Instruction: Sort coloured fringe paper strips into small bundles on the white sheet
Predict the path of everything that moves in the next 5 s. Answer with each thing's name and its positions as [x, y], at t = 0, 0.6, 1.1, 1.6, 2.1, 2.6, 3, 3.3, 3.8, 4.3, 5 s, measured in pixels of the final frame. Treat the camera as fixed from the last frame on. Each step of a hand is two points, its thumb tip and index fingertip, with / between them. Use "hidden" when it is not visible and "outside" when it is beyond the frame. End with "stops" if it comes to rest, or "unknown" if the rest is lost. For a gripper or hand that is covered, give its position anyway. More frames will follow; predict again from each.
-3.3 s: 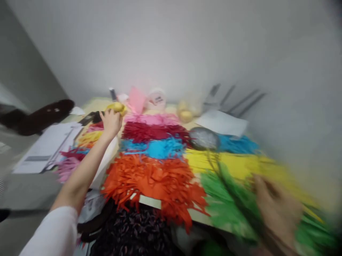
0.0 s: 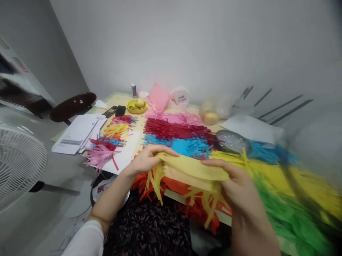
yellow fringe paper strip: [190, 169] [190, 173] [192, 176] [188, 178] [185, 173] [188, 172] [189, 170] [189, 168] stops
left hand: [165, 160]/[177, 157] [181, 164]/[184, 159] [186, 171]/[179, 171] [181, 168]/[173, 172] [176, 163]/[167, 168] [177, 166]/[166, 166] [172, 159]/[172, 162] [170, 157]/[169, 162] [176, 163]/[168, 165] [176, 160]/[173, 160] [176, 165]/[176, 171]
right hand: [205, 172]/[201, 164] [206, 176]/[208, 178] [216, 178]/[208, 186] [200, 171]/[200, 175] [195, 172]/[204, 182] [200, 171]/[206, 178] [207, 175]/[204, 176] [207, 177]/[205, 184] [201, 169]/[203, 170] [202, 170]/[201, 169] [201, 170]/[198, 169]

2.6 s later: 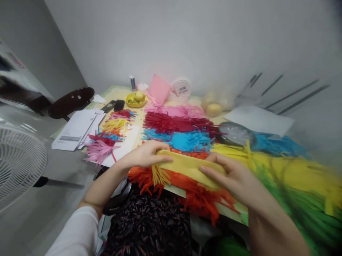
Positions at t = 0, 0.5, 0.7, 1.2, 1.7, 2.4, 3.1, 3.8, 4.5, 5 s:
yellow fringe paper strip: [186, 167] [187, 165] [187, 164] [185, 162] [185, 162] [185, 163] [184, 161] [186, 162] [186, 170] [178, 170]
left hand: [175, 161]/[164, 162] [169, 155]/[169, 158] [167, 153]/[167, 158] [173, 159]/[165, 160] [173, 156]/[170, 155] [173, 161]/[174, 167] [172, 155]/[171, 158] [169, 157]/[171, 164] [177, 163]/[176, 169] [172, 164]/[180, 165]
right hand: [199, 166]/[205, 173] [206, 170]/[203, 171] [206, 172]/[204, 179] [200, 164]/[202, 164] [201, 165]/[200, 164] [200, 165]/[197, 163] [197, 165]/[197, 163] [205, 168]/[202, 171] [204, 180]/[195, 166] [178, 175]/[176, 175]

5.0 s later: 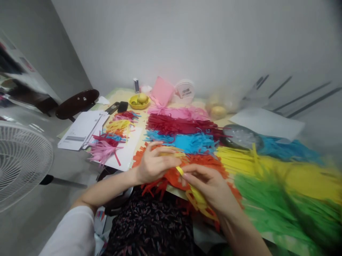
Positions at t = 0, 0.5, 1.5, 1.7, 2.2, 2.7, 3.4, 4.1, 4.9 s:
yellow fringe paper strip: [181, 171] [183, 163] [161, 159] [163, 161] [162, 169] [162, 176] [163, 179] [86, 152] [103, 149]
left hand: [175, 165]/[182, 166] [174, 150]/[179, 149] [169, 147]/[169, 149] [173, 152]/[173, 154] [173, 166]/[174, 167] [176, 168]/[176, 168] [174, 165]/[176, 165] [102, 146]/[106, 146] [177, 157]/[178, 153]
right hand: [180, 175]/[178, 176] [191, 152]/[187, 150] [222, 130]/[219, 130] [185, 156]/[182, 154] [177, 165]/[176, 166] [179, 166]/[177, 171] [182, 163]/[182, 167] [171, 164]/[173, 160] outside

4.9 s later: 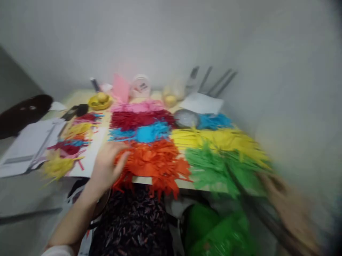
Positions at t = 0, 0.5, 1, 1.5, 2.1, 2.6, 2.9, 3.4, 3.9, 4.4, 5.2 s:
green fringe paper strip: hidden hidden [244, 170] [248, 171] [256, 166] [232, 142] [173, 117] [136, 144] [142, 150] [141, 158] [138, 162]
left hand: [126, 152]/[128, 148] [246, 180]/[248, 175] [246, 184]/[237, 175] [246, 181]/[238, 173] [252, 163]/[252, 162] [207, 127]/[208, 128] [147, 115]/[147, 115] [126, 152]/[130, 148] [120, 154]/[127, 149] [121, 152]/[128, 155] [127, 156]/[124, 159]
right hand: [256, 178]/[246, 176] [262, 186]/[250, 177] [256, 177]/[254, 182] [257, 177]/[259, 182] [241, 172]/[238, 168] [256, 162]/[253, 160] unknown

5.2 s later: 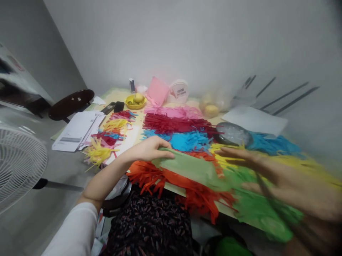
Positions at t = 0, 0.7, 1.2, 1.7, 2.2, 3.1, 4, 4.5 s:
green fringe paper strip: [188, 167] [183, 165] [180, 168] [182, 166] [184, 166] [188, 163] [185, 162] [189, 161]
left hand: [177, 158]/[168, 160] [180, 161]/[167, 159] [188, 166]/[173, 163] [179, 163]/[170, 162] [176, 159]/[169, 161] [169, 156]/[174, 160] [173, 158]/[170, 159] [175, 157]/[177, 161]
right hand: [226, 174]/[216, 150] [187, 163]/[197, 174] [179, 162]/[188, 172] [186, 163]/[192, 174] [191, 163]/[192, 170] [204, 171]/[204, 172] [198, 165]/[198, 167] [203, 166]/[201, 168]

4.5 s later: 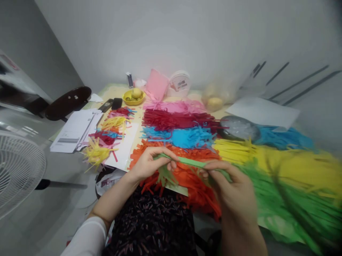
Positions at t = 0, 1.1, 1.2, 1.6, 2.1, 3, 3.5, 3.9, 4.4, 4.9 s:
green fringe paper strip: [190, 163] [188, 161] [188, 161] [188, 163] [186, 170] [192, 161] [162, 143] [159, 146] [159, 153] [159, 165]
left hand: [175, 159]/[177, 163] [177, 158]/[177, 158] [176, 157]/[180, 160] [171, 161]/[175, 167] [180, 167]/[179, 169] [192, 151]/[198, 149] [158, 121]/[161, 125] [161, 129]/[160, 131] [171, 146]/[173, 146] [171, 157]/[172, 158]
right hand: [206, 168]/[204, 169] [202, 164]/[199, 161] [203, 164]/[201, 162] [205, 168]/[203, 170] [202, 177]/[191, 177] [191, 151]/[189, 151] [230, 119]/[233, 119] unknown

